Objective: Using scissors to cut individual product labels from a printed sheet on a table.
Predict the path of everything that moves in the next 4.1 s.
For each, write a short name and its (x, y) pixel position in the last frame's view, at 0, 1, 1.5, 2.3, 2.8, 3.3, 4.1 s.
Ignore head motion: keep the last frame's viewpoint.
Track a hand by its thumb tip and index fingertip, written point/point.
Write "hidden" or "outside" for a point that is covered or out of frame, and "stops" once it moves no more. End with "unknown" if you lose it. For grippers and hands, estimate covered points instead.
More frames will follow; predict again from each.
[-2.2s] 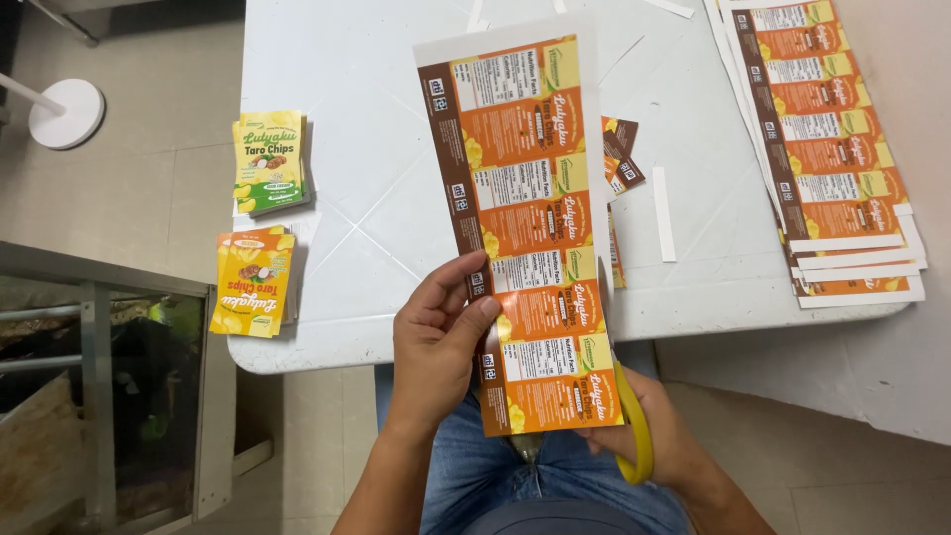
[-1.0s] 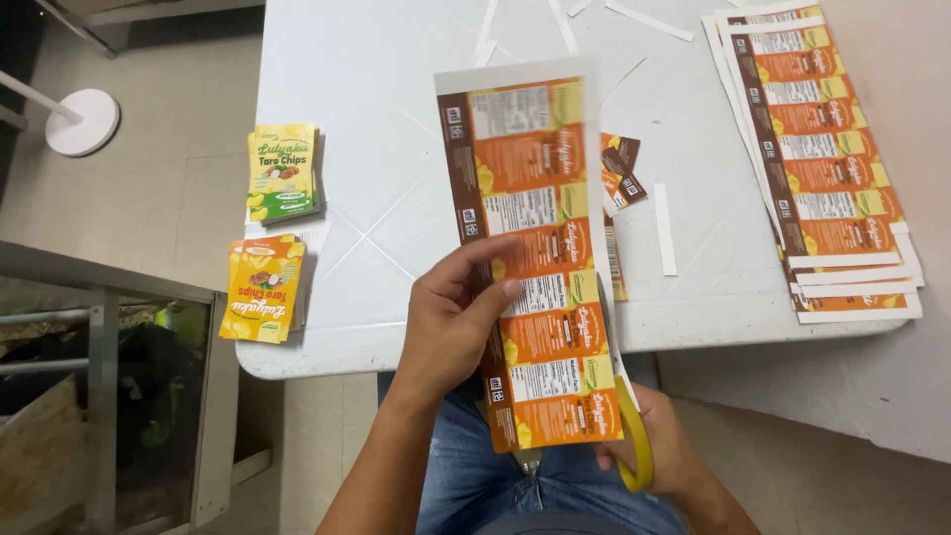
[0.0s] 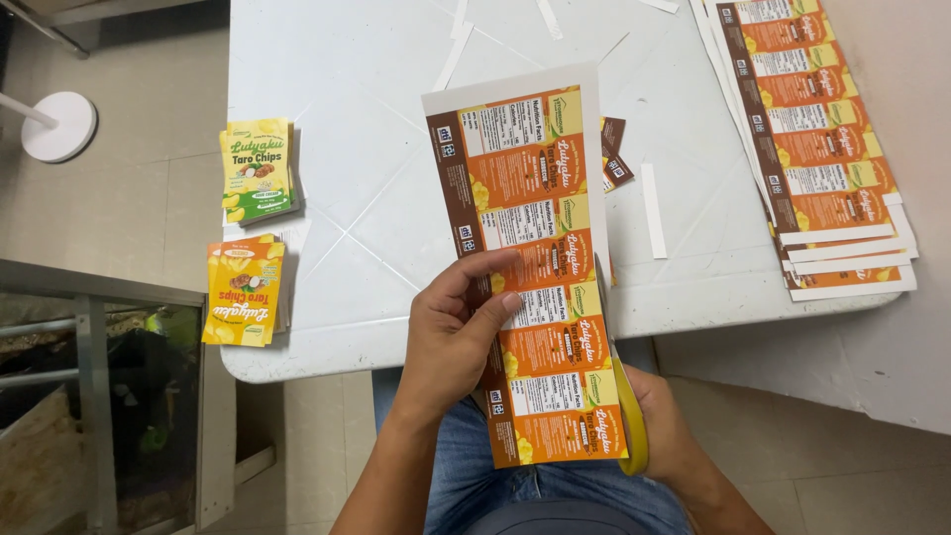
orange printed label sheet: (530, 273) (535, 278) (545, 303) (543, 306) (564, 346) (559, 349) (557, 354)
left hand: (515, 298)/(515, 259) (517, 305)/(517, 268) (526, 323)/(529, 283) (527, 328)/(528, 288) (542, 309)/(543, 272) (536, 315)/(537, 281) (535, 325)/(535, 293)
right hand: (572, 424)/(568, 387) (571, 429)/(565, 387) (580, 407)/(574, 381) (577, 418)/(571, 386) (592, 395)/(580, 379) stops

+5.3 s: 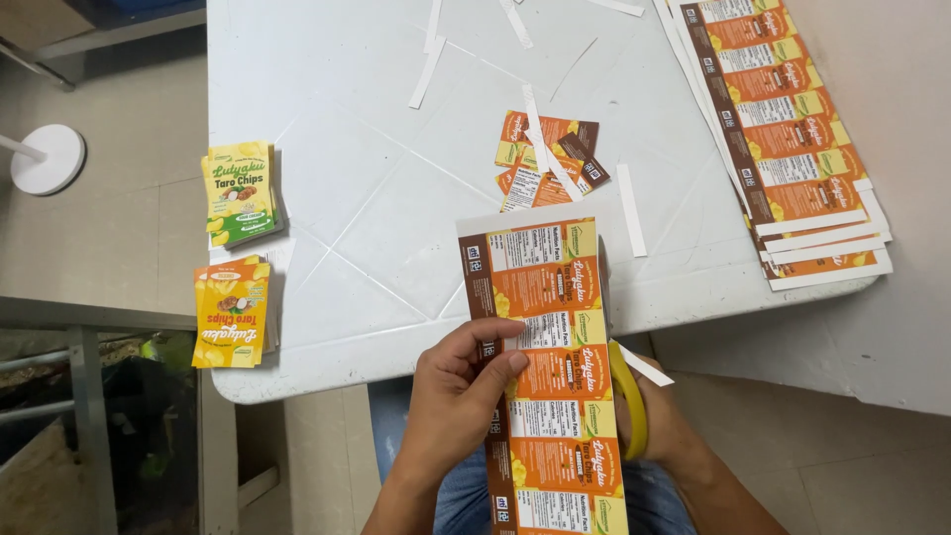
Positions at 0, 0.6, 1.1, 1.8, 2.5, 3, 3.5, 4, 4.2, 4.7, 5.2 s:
yellow-handled scissors: (623, 366) (621, 364) (627, 357) (629, 213) (646, 222) (699, 209) (619, 289) (620, 338) stops
orange printed label sheet: (545, 379) (545, 379) (553, 383) (512, 302) (506, 276) (548, 274) (434, 240) (398, 257) stops
left hand: (521, 356)/(523, 333) (520, 359)/(523, 334) (529, 368)/(533, 346) (499, 280)/(480, 217) (484, 270)/(455, 190) (431, 292)/(467, 271) (445, 265)/(478, 269) (421, 275)/(411, 256) (424, 282)/(416, 265) stops
right hand: (591, 386)/(574, 366) (593, 383)/(579, 376) (588, 374)/(578, 359) (622, 216)/(602, 259) (569, 276)/(586, 239) (606, 250)/(628, 230) (579, 312)/(585, 304) (630, 389)/(582, 371) (639, 385)/(585, 367) (645, 386)/(584, 366) (637, 384)/(587, 368)

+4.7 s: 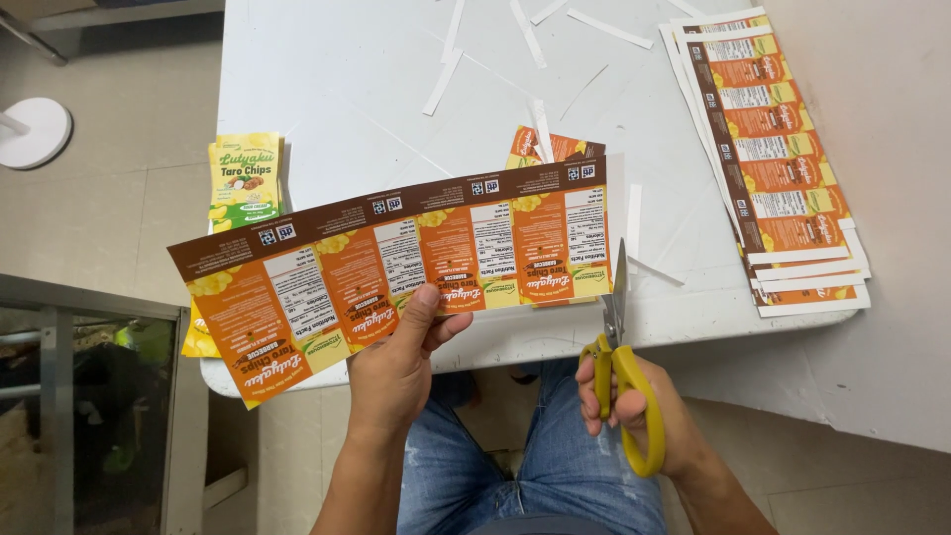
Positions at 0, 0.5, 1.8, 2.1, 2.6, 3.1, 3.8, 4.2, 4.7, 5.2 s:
yellow-handled scissors: (620, 357) (620, 354) (626, 355) (628, 356) (626, 362) (625, 357) (625, 354) (632, 355) (629, 353) (640, 358)
orange printed label sheet: (404, 269) (407, 268) (422, 283) (424, 291) (413, 289) (411, 290) (416, 288) (424, 301) (424, 300) (434, 315)
left hand: (429, 290)/(417, 268) (431, 289)/(421, 269) (443, 301)/(446, 296) (447, 308)/(450, 305) (442, 304)/(428, 287) (442, 305)/(433, 289) (444, 304)/(434, 288) (451, 315)/(449, 307) (451, 314)/(446, 300) (456, 329)/(456, 321)
right hand: (643, 404)/(579, 382) (634, 402)/(582, 385) (634, 399)/(585, 385) (639, 399)/(587, 384) (640, 407)/(584, 389) (632, 404)/(589, 390) (617, 397)/(591, 387) (631, 395)/(591, 384) (614, 391)/(594, 383) (636, 391)/(594, 378)

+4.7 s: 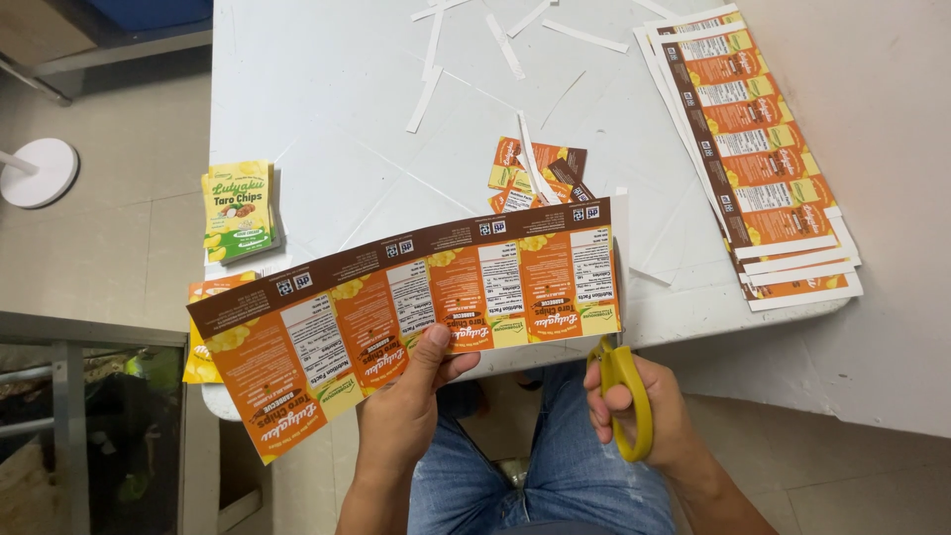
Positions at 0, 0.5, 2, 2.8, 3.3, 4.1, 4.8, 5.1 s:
yellow-handled scissors: (621, 355) (630, 360) (664, 317) (596, 395) (568, 383) stops
orange printed label sheet: (413, 315) (424, 329) (423, 299) (409, 288) (437, 293) (442, 297) stops
left hand: (439, 328)/(435, 314) (446, 342)/(447, 333) (444, 318)/(440, 304) (431, 312)/(430, 300) (458, 317)/(474, 313) stops
right hand: (607, 395)/(588, 387) (626, 394)/(587, 382) (711, 336)/(618, 352) (609, 438)/(561, 422) (575, 425)/(536, 406) (576, 423)/(537, 404) (574, 422)/(549, 410) (569, 417)/(551, 412)

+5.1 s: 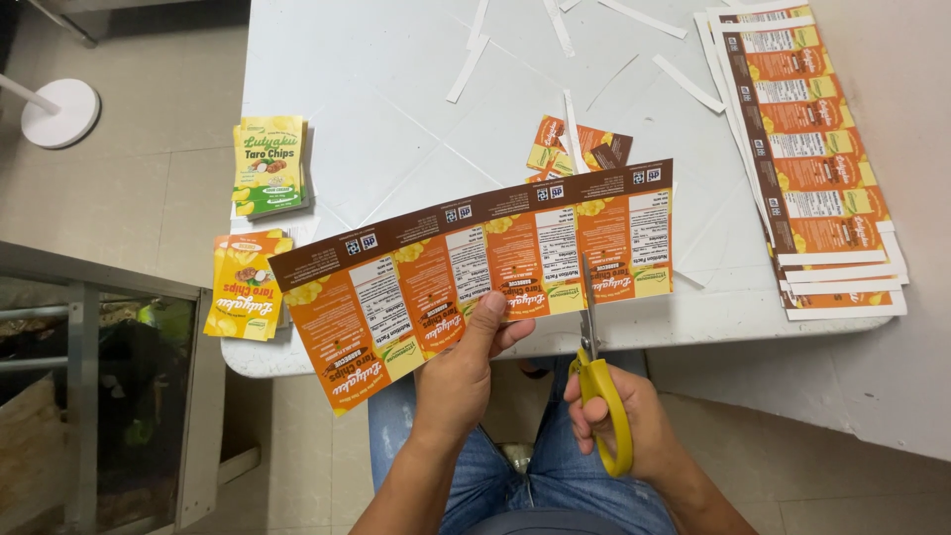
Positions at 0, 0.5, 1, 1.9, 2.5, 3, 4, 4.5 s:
yellow-handled scissors: (596, 369) (598, 366) (608, 362) (610, 357) (602, 347) (597, 330) (587, 397) (577, 373)
orange printed label sheet: (477, 270) (483, 283) (494, 293) (499, 304) (495, 302) (459, 306) (468, 240) (502, 255)
left hand: (496, 296)/(504, 292) (500, 302)/(510, 299) (513, 312)/(526, 316) (519, 324)/(533, 324) (512, 325)/(528, 325) (509, 320)/(522, 320) (481, 286)/(501, 301) (511, 300)/(533, 306)
right hand: (591, 406)/(568, 399) (594, 407)/(570, 397) (603, 401)/(576, 391) (606, 393)/(578, 386) (584, 379)/(570, 380) (579, 349)/(568, 370) (604, 448)/(555, 409) (587, 418)/(544, 395)

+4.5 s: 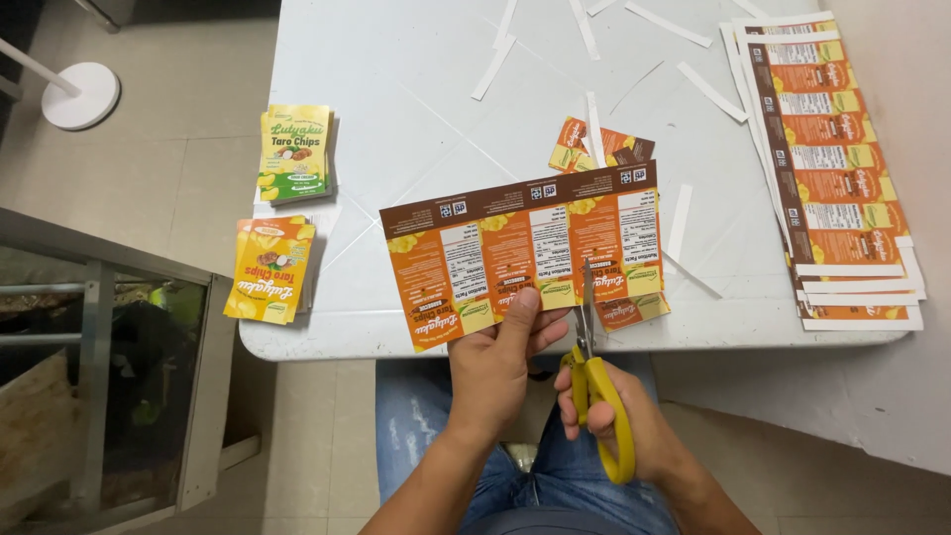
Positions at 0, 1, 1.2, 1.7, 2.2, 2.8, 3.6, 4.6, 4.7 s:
yellow-handled scissors: (593, 370) (591, 367) (593, 366) (597, 365) (605, 361) (611, 358) (597, 333) (577, 389) (576, 377)
orange printed label sheet: (523, 250) (526, 253) (526, 253) (540, 270) (549, 283) (554, 300) (502, 295) (529, 214) (546, 229)
left hand: (531, 295)/(551, 301) (536, 298)/(552, 298) (537, 298)/(554, 298) (543, 309)/(553, 314) (551, 322)/(559, 325) (554, 342)/(563, 338) (541, 331)/(547, 333) (502, 280)/(513, 271) (520, 289)/(530, 280)
right hand: (604, 413)/(557, 391) (586, 402)/(563, 396) (580, 401)/(564, 397) (591, 401)/(566, 396) (600, 400)/(570, 391) (609, 396)/(572, 388) (579, 357)/(569, 371) (593, 440)/(550, 407) (590, 425)/(548, 401)

